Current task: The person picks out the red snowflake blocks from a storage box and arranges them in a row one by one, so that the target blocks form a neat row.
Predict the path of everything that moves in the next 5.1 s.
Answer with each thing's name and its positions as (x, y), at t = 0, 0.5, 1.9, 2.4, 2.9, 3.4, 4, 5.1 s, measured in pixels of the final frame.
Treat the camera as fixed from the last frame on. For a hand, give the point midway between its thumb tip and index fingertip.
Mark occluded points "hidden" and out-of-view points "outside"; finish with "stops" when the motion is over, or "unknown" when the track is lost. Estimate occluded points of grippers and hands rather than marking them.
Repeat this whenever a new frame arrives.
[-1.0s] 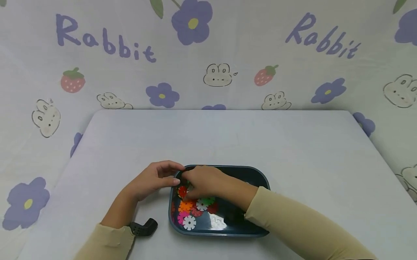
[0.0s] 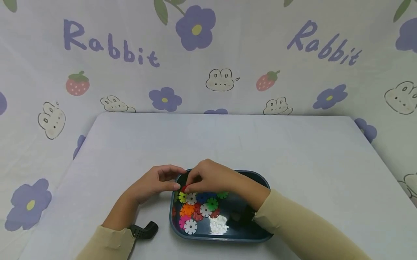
red snowflake block: (185, 189) (192, 149) (221, 138) stops
right hand: (192, 186) (195, 147) (223, 136) (213, 128) (196, 184) (189, 192) (192, 196) (190, 181)

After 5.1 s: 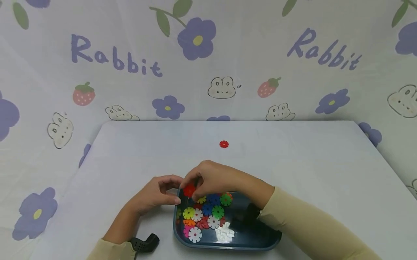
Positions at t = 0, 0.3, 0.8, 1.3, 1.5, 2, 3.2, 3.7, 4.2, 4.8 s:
red snowflake block: (189, 190) (194, 171) (217, 123) (239, 136) (238, 141) stops
right hand: (193, 188) (196, 169) (217, 125) (237, 136) (236, 140) (236, 143) (235, 140) (222, 132) (201, 199) (207, 219)

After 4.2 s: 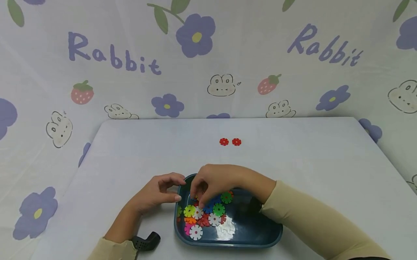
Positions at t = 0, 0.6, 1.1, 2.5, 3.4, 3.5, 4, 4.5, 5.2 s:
red snowflake block: hidden hidden hidden hidden (190, 207) (190, 198) (235, 120) (250, 138) (249, 142)
right hand: (201, 197) (208, 217) (209, 214) (200, 209) (194, 202) (195, 193) (233, 124) (248, 138) (248, 141)

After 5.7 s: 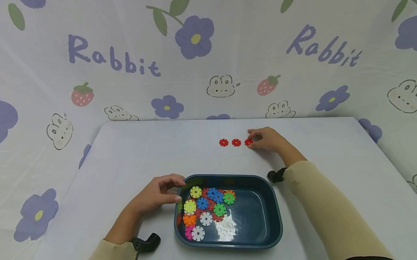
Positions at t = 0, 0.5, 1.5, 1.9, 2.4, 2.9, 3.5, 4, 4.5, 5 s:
red snowflake block: hidden hidden hidden hidden hidden (188, 208) (188, 203) (189, 203) (193, 205) (201, 174)
right hand: (248, 142) (245, 131) (197, 202) (195, 202) (195, 201) (196, 202) (195, 199) (194, 199) (193, 200) (203, 172)

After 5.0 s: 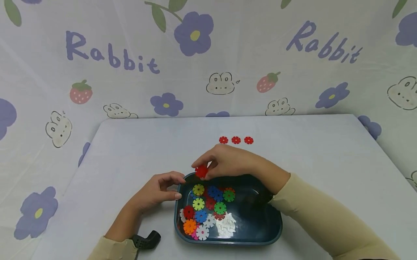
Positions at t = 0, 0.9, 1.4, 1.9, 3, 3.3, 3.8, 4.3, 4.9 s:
red snowflake block: (201, 171) (266, 131) (263, 138) (261, 139) stops
red snowflake block: (189, 212) (189, 212) (189, 212) (189, 212) (189, 212) (189, 212) (188, 213) (189, 211) (196, 202)
right hand: (203, 169) (262, 131) (259, 137) (259, 138) (233, 128) (204, 169) (192, 203) (195, 206) (198, 201)

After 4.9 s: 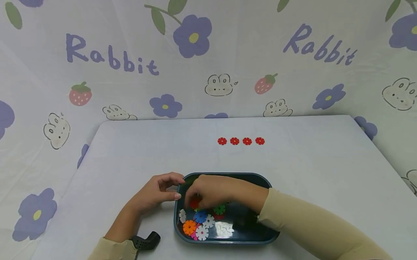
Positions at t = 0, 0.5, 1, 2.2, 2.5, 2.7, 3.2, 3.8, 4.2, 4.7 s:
red snowflake block: (195, 202) (203, 178) (242, 130) (273, 139) stops
right hand: (197, 201) (205, 176) (241, 132) (269, 139) (268, 139) (269, 139) (259, 127) (212, 157) (204, 195) (210, 200)

